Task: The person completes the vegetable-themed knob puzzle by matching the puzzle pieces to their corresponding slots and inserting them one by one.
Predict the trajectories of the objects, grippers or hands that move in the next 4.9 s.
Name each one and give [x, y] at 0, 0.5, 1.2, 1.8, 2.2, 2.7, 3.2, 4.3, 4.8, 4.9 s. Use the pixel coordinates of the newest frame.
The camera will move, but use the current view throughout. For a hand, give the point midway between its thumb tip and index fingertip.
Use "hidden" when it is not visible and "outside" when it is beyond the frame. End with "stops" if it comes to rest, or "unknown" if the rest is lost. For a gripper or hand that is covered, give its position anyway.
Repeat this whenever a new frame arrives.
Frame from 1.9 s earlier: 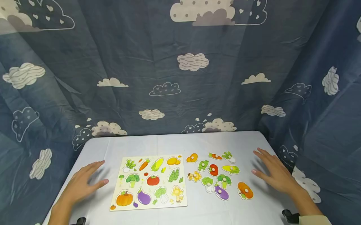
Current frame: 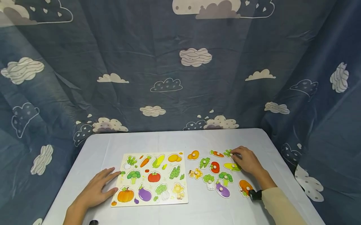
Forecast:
white radish puzzle piece with green leaves: [230, 154] [230, 154] [219, 152] [198, 153] [183, 154] [164, 155] [146, 158] [128, 163] stops
right hand: [235, 154] [235, 153] [225, 152] [204, 152] [189, 152] [171, 154] [154, 157] [137, 162] stops

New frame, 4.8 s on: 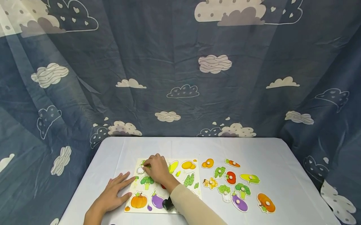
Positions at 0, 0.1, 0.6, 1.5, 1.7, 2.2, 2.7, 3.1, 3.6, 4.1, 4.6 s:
right hand: [149, 166] [149, 166] [148, 166] [168, 163] [175, 162] [197, 159] [220, 158] [233, 160] [238, 163] [240, 164] [241, 165]

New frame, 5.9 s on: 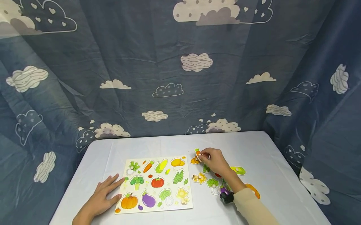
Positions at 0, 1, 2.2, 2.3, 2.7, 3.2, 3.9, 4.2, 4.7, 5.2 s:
orange carrot puzzle piece: [199, 156] [162, 163] [147, 167] stops
right hand: [204, 155] [167, 161] [152, 166] [152, 167] [152, 167] [153, 167] [170, 163] [183, 159] [206, 159] [229, 162]

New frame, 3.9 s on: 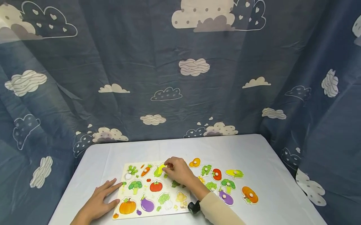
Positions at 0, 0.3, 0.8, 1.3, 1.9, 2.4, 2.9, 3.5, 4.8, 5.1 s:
yellow-green corn puzzle piece: [235, 173] [235, 173] [235, 173] [235, 173] [235, 173] [234, 173] [234, 173] [232, 171] [203, 163] [193, 162]
right hand: [169, 167] [182, 162] [204, 162] [227, 164] [239, 171] [238, 172] [238, 172] [237, 169] [207, 162] [198, 161]

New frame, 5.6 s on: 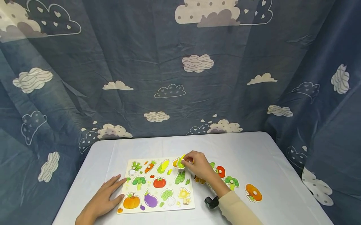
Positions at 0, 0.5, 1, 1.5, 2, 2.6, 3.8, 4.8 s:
yellow-green corn puzzle piece: [182, 162] [171, 164] [164, 167] stops
right hand: [187, 161] [176, 163] [170, 164] [168, 165] [168, 166] [168, 166] [188, 157] [203, 159]

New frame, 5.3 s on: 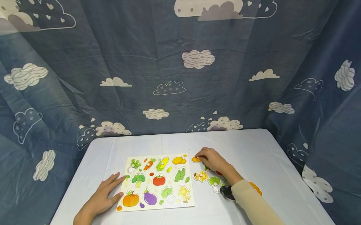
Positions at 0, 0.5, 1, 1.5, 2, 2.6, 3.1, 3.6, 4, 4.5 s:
golden potato puzzle piece: [198, 158] [198, 158] [200, 157] [196, 157] [188, 157] [180, 158] [178, 159] stops
right hand: [201, 158] [203, 157] [204, 157] [200, 156] [193, 157] [186, 157] [184, 158] [184, 160] stops

